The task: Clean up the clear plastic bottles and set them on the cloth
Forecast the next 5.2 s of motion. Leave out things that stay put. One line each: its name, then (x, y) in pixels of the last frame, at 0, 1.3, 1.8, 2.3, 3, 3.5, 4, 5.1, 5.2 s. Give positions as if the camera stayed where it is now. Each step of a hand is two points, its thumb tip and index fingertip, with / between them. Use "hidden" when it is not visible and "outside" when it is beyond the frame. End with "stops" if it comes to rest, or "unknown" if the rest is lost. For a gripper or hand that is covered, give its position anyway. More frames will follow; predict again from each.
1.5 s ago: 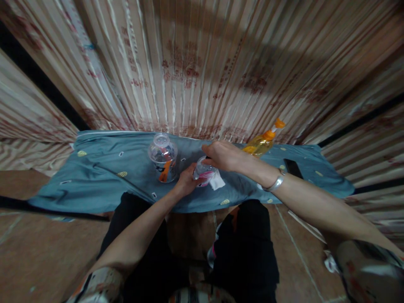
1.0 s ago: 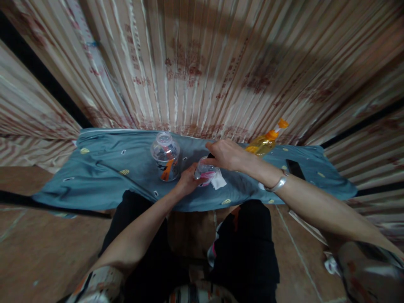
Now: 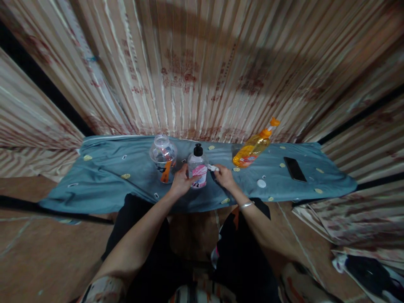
clear bottle with pink label and black cap: (198, 170) (200, 162) (199, 157) (203, 163) (246, 165) (257, 162) (256, 160) (252, 164) (252, 164)
white tissue: (213, 168) (207, 166) (207, 166) (209, 187) (244, 181) (252, 176) hidden (217, 180) (219, 184)
left hand: (200, 176)/(194, 170) (205, 175)/(200, 159) (202, 168)/(196, 159) (202, 166)/(195, 159) (242, 174)/(238, 160) (255, 172)/(253, 158) (248, 175)/(246, 161) (193, 189)/(187, 175) (188, 186)/(182, 174)
right hand: (213, 171)/(209, 166) (210, 167)/(206, 159) (208, 163)/(204, 156) (211, 173)/(202, 171) (234, 182)/(249, 170) (246, 175)/(257, 170) (243, 170)/(256, 167) (218, 185)/(224, 174) (235, 187)/(240, 177)

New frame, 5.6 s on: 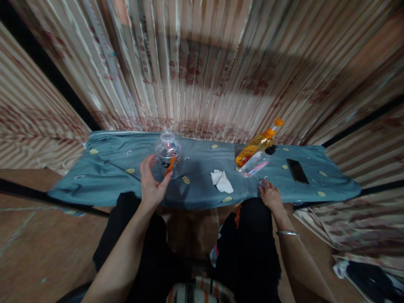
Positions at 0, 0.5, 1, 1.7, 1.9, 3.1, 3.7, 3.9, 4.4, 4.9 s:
clear bottle with orange and black label: (168, 157) (167, 155) (178, 158) (185, 162) (185, 162) (185, 162) (182, 160) (186, 162) stops
white bottle cap: (264, 183) (264, 180) (205, 150) (190, 152) (192, 151) (191, 152) (184, 141) (191, 143) stops
white tissue: (221, 181) (221, 181) (221, 181) (221, 181) (221, 181) (221, 181) (212, 175) (204, 149) (196, 176) (195, 177)
left hand: (172, 172)/(156, 155) (180, 165)/(153, 147) (184, 168)/(168, 150) (188, 172)/(175, 153) (189, 172)/(176, 154) (188, 172)/(175, 154) (191, 171)/(173, 151) (194, 173)/(178, 153) (192, 175)/(181, 155) (189, 173)/(181, 157)
right hand: (260, 187)/(262, 181) (259, 185)/(260, 183) (202, 159)/(203, 146) (194, 156)/(192, 150) (191, 157)/(201, 152) (186, 157)/(194, 149) (214, 176)/(210, 171) (202, 147)/(202, 139) (198, 155)/(188, 159) (191, 157)/(191, 164)

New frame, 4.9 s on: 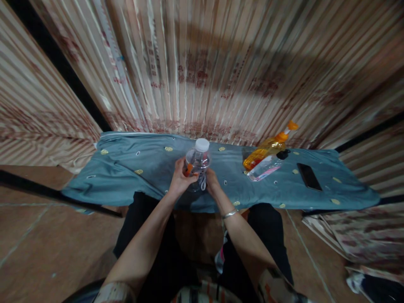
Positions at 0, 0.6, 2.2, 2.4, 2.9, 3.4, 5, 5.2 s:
clear bottle with orange and black label: (197, 165) (192, 165) (187, 178) (192, 178) (184, 173) (173, 166) (162, 157) (157, 156)
white bottle cap: (202, 145) (184, 145) (175, 144) (183, 147) (162, 140) (167, 145) (157, 136) (151, 135)
white tissue: (204, 180) (199, 150) (198, 172) (199, 158) (199, 199) (202, 188) (216, 155) (182, 162)
left hand: (197, 176)/(190, 159) (199, 172)/(187, 154) (188, 166)/(180, 158) (195, 170)/(184, 158) (180, 161)/(174, 155) (185, 168)/(162, 149) (174, 161)/(155, 149) (169, 160)/(149, 149)
right hand: (200, 159)/(200, 166) (201, 149)/(194, 144) (196, 164)/(189, 165) (199, 155)/(192, 154) (203, 175)/(194, 178) (204, 184)/(201, 184) (215, 159)/(212, 152) (186, 171)/(181, 163)

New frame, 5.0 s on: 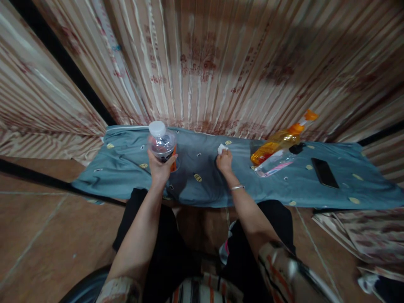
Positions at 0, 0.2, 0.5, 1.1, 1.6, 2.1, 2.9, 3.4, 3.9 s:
clear bottle with orange and black label: (164, 151) (158, 150) (163, 148) (175, 151) stops
white bottle cap: (157, 129) (151, 128) (151, 127) (170, 128) stops
white tissue: (222, 149) (185, 156) (191, 198) (219, 201) (234, 190) (205, 183) (206, 204) (232, 180) (241, 183)
left hand: (177, 155)/(157, 143) (172, 154)/(151, 143) (176, 152)/(158, 142) (186, 159)/(168, 146) (184, 162)/(170, 154) (184, 169)/(168, 155) (201, 205)/(202, 186) (208, 208)/(213, 186) (255, 253)/(270, 234)
right hand: (220, 153)/(217, 146) (190, 165)/(185, 157) (201, 202)/(189, 201) (227, 208)/(218, 198) (236, 206)/(229, 193) (208, 192)/(200, 182) (210, 206)/(198, 201) (235, 188)/(234, 176) (250, 210)/(239, 199)

